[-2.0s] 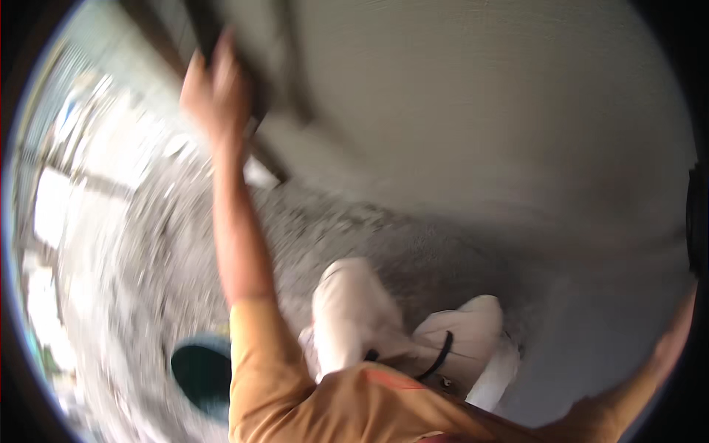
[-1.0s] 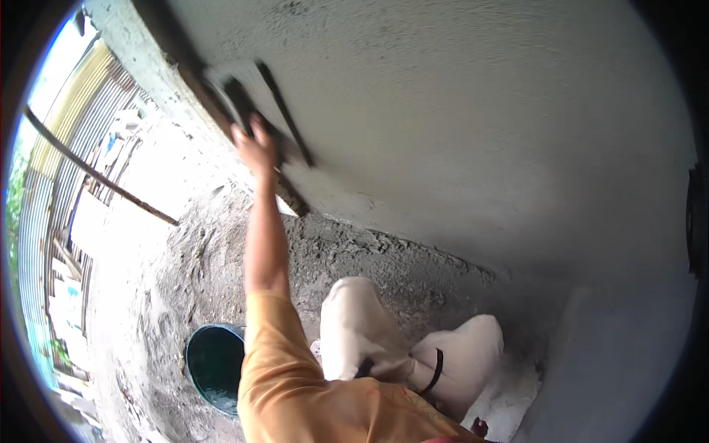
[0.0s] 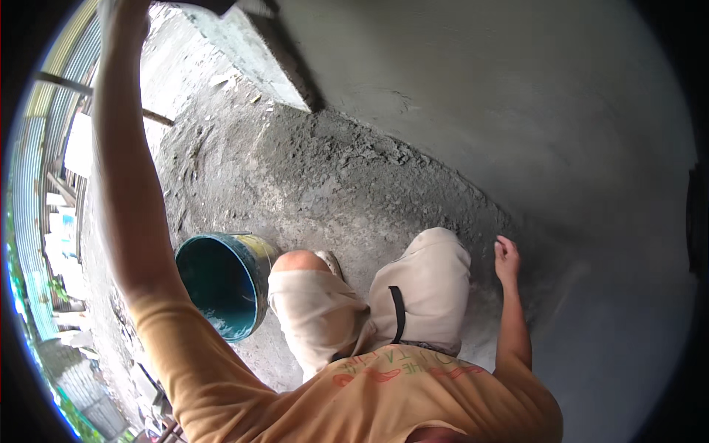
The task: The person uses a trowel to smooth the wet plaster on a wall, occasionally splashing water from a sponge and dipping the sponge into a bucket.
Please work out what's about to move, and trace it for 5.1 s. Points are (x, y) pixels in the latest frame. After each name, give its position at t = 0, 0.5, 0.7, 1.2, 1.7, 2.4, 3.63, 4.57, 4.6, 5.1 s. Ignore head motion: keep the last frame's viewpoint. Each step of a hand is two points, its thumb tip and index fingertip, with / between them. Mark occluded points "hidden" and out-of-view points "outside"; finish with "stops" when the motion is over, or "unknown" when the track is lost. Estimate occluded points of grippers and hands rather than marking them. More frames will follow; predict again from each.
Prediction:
rectangular plastering trowel: (205, 4) (157, 412) (199, 432) (253, 394) (298, 406) (235, 397) (210, 193) (329, 154) (330, 155) (363, 117)
blue sponge: hidden hidden (243, 264) hidden hidden (201, 272) (359, 206) (388, 191) (378, 167) (509, 229)
right hand: (498, 244)/(500, 237) (375, 213)/(375, 196) (324, 211)/(319, 190) (251, 293)/(224, 286) (266, 269)/(257, 268) (183, 264)/(179, 285) (350, 222)/(350, 210) (405, 183)/(401, 173) (394, 166)/(389, 155) (496, 223)/(502, 209)

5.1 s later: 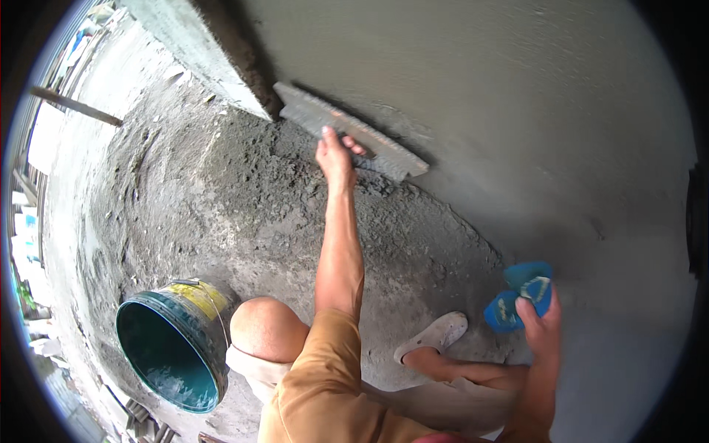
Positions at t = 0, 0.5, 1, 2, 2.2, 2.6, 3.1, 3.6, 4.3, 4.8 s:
rectangular plastering trowel: (350, 134) (388, 155) (331, 126) (326, 108) (335, 117) (336, 128) (390, 135) (382, 148) (405, 151) (400, 171)
blue sponge: (521, 296) (543, 308) (552, 321) (536, 296) (537, 298) (543, 299) (536, 300) (540, 300) (544, 292) (570, 303)
left hand: (324, 126)/(340, 131) (372, 149)/(380, 154) (311, 117)/(320, 124) (323, 110)/(327, 114) (328, 114)/(335, 122) (318, 120)/(327, 129) (372, 134)/(385, 142) (368, 142)/(382, 150) (384, 144)/(398, 154) (388, 162)/(404, 178)
right hand: (517, 302)/(522, 282) (586, 300)/(550, 269) (590, 310)/(559, 290) (584, 277)/(541, 277) (588, 278)/(541, 286) (592, 275)/(546, 286) (586, 281)/(537, 288) (589, 278)/(541, 286) (597, 272)/(548, 278) (613, 295)/(578, 291)

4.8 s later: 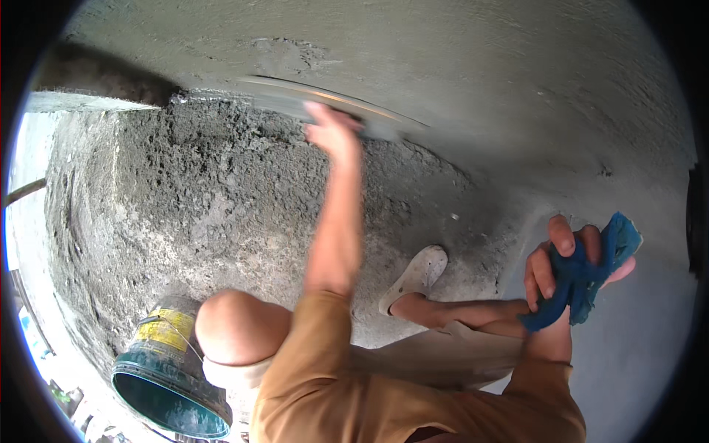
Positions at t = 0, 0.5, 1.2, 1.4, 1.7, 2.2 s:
rectangular plastering trowel: (330, 109) (263, 82) (329, 111) (427, 134) (217, 66) (408, 138)
blue sponge: (579, 271) (437, 265) (520, 248) (498, 247) (430, 206) (554, 249)
left hand: (312, 102)/(338, 115) (229, 70)/(269, 93) (299, 103)/(330, 118) (415, 131)/(423, 131) (150, 66)/(188, 54) (389, 131)/(409, 137)
right hand: (628, 260)/(593, 265) (435, 283)/(436, 256) (524, 245)/(524, 221) (495, 250)/(489, 234) (432, 211)/(439, 204) (543, 247)/(550, 236)

